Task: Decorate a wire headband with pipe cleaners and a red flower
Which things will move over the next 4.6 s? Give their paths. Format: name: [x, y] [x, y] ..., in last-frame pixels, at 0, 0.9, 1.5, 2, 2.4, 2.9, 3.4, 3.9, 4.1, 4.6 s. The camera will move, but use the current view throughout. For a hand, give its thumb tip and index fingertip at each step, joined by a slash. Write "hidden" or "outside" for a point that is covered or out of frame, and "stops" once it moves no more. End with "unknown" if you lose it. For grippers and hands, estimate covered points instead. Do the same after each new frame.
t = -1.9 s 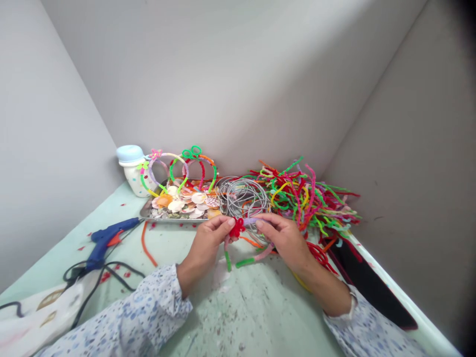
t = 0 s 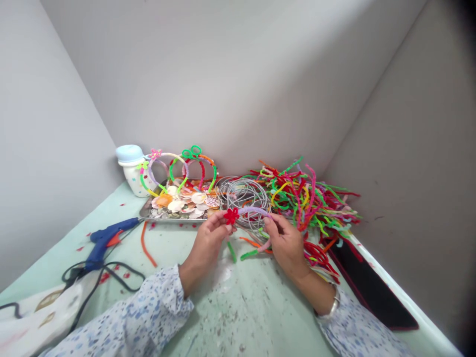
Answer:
pipe-cleaner headband with red flower: [244, 212] [244, 213] [250, 215] [255, 223] [256, 227] [249, 213] [231, 245] stops
left hand: [233, 227]/[232, 214] [236, 224]/[229, 209] [244, 232]/[246, 238] [250, 241]/[253, 246] [251, 241]/[253, 247] [223, 220]/[235, 224] [212, 214]/[225, 223] stops
right hand: [267, 221]/[262, 217] [266, 221]/[261, 217] [263, 227]/[262, 218] [261, 233]/[257, 228] [262, 231]/[260, 223] [266, 218]/[259, 217] [244, 245]/[237, 241] [280, 218]/[275, 222] [292, 226]/[283, 228] [276, 238]/[273, 245]

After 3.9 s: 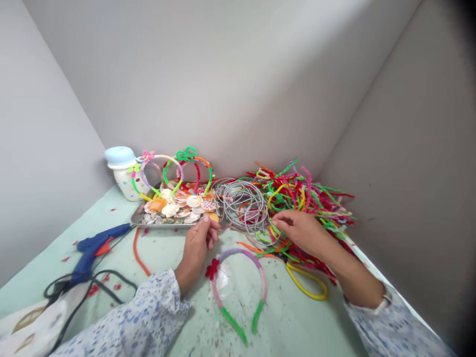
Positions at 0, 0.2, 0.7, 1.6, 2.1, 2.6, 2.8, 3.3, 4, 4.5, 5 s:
short light green pipe cleaner: [262, 237] [262, 237] [262, 238] [281, 207] [282, 206] [296, 205] [282, 214] [279, 213] [279, 213] [290, 206] hidden
right hand: [277, 221]/[272, 225] [289, 229]/[281, 232] [274, 241]/[271, 249] [284, 206]/[282, 203] [283, 208]/[280, 211] [284, 207]/[277, 209] [280, 219]/[276, 221] [273, 222]/[272, 224] [274, 221]/[274, 224] [283, 213]/[280, 215] [283, 248]/[279, 250]

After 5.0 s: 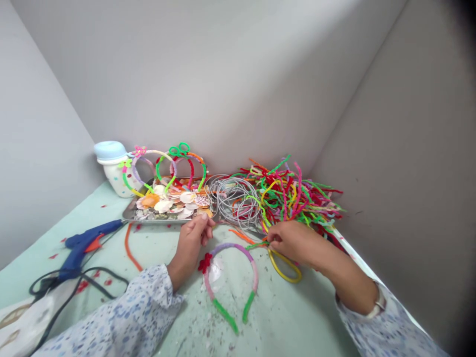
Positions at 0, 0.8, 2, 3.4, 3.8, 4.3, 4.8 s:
long green pipe cleaner: [265, 243] [266, 243] [300, 208] [277, 253] [279, 251] [348, 293] [305, 315]
left hand: [207, 216]/[215, 226] [207, 216]/[215, 227] [209, 217]/[215, 227] [235, 226]/[242, 227] [235, 229]/[240, 228] [265, 272]/[265, 276] [267, 287]/[270, 291]
right hand: [274, 241]/[270, 243] [271, 241]/[272, 243] [299, 190]/[298, 192] [258, 232]/[263, 238] [259, 232]/[264, 238] [249, 238]/[247, 242] [234, 243]/[230, 242]

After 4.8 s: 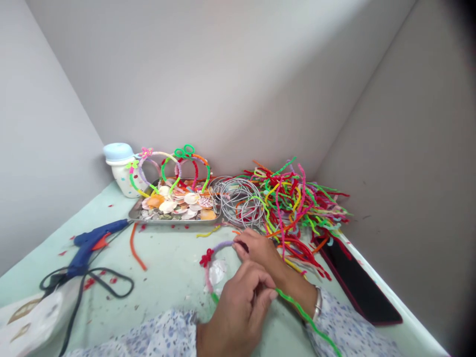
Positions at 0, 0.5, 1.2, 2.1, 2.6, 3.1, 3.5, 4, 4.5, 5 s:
pipe-cleaner headband with red flower: [222, 245] [212, 241] stops
long green pipe cleaner: [309, 320] [316, 287] [289, 291] [298, 301] [308, 297] [312, 301] [311, 297] [307, 310] [302, 316] [307, 303]
left hand: [271, 290]/[273, 295] [247, 253]/[251, 258] [247, 251]/[252, 255] [245, 246]/[244, 262] [247, 246]/[246, 261] [248, 248]/[244, 265] [249, 251]/[249, 263] [250, 248]/[248, 256] [248, 249]/[246, 258] [253, 246]/[251, 248]
right hand: [237, 245]/[234, 244] [256, 230]/[251, 245] [255, 248]/[259, 259] [253, 253]/[258, 261] [251, 254]/[253, 262] [251, 258]/[254, 265] [254, 254]/[256, 261] [253, 252]/[256, 261] [253, 255]/[256, 263] [254, 247]/[256, 257]

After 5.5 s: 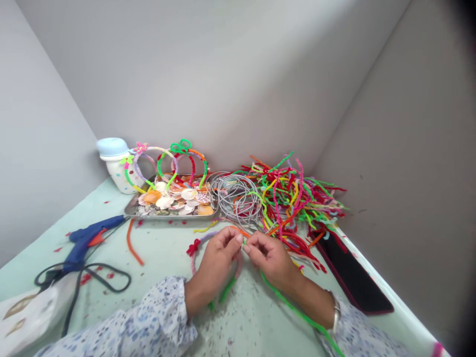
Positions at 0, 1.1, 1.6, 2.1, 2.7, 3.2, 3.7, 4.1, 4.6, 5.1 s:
long green pipe cleaner: [292, 305] [269, 284] [271, 287] [253, 279] [255, 282] [245, 275] [239, 271] [238, 268] [231, 262] [261, 290]
left hand: [244, 234]/[241, 245] [235, 221]/[235, 230] [240, 227]/[242, 233] [235, 225]/[235, 236] [233, 217]/[235, 226] [226, 211]/[229, 219] [219, 204]/[222, 209] [214, 199]/[218, 204] [210, 196]/[214, 201] [241, 223]/[243, 230]
right hand: [245, 246]/[248, 254] [244, 255]/[251, 265] [246, 255]/[254, 265] [240, 261]/[244, 271] [239, 263]/[246, 267] [238, 272]/[245, 272] [238, 281]/[241, 278] [239, 283]/[240, 283] [238, 297]/[239, 290] [254, 249]/[241, 252]

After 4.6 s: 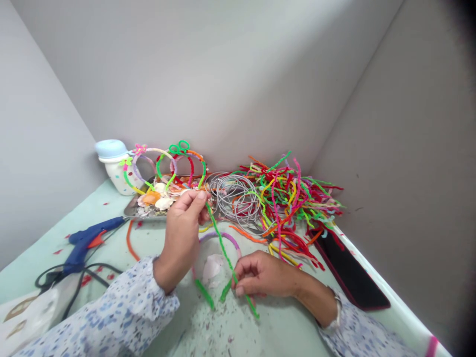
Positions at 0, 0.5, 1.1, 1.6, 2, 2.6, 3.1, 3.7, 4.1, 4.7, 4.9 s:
long green pipe cleaner: [228, 260] [258, 287] [279, 287] [276, 287] [269, 289] [268, 288] [266, 283] [268, 285] [272, 280] [265, 295] [261, 299]
left hand: [207, 195]/[212, 200] [239, 221]/[241, 228] [242, 236]/[242, 240] [242, 237]/[240, 243] [244, 240]/[244, 245] [246, 244]/[244, 248] [248, 244]/[247, 244] [251, 245]/[249, 247] [249, 244]/[247, 246] [249, 248]/[246, 250] [247, 249]/[244, 252]
right hand: [236, 294]/[238, 288] [251, 247]/[239, 250] [249, 234]/[250, 241] [248, 236]/[248, 238] [246, 234]/[245, 237] [248, 232]/[246, 238] [249, 231]/[248, 236] [250, 233]/[247, 236] [253, 231]/[248, 231] [252, 240]/[243, 236] [251, 242]/[244, 239]

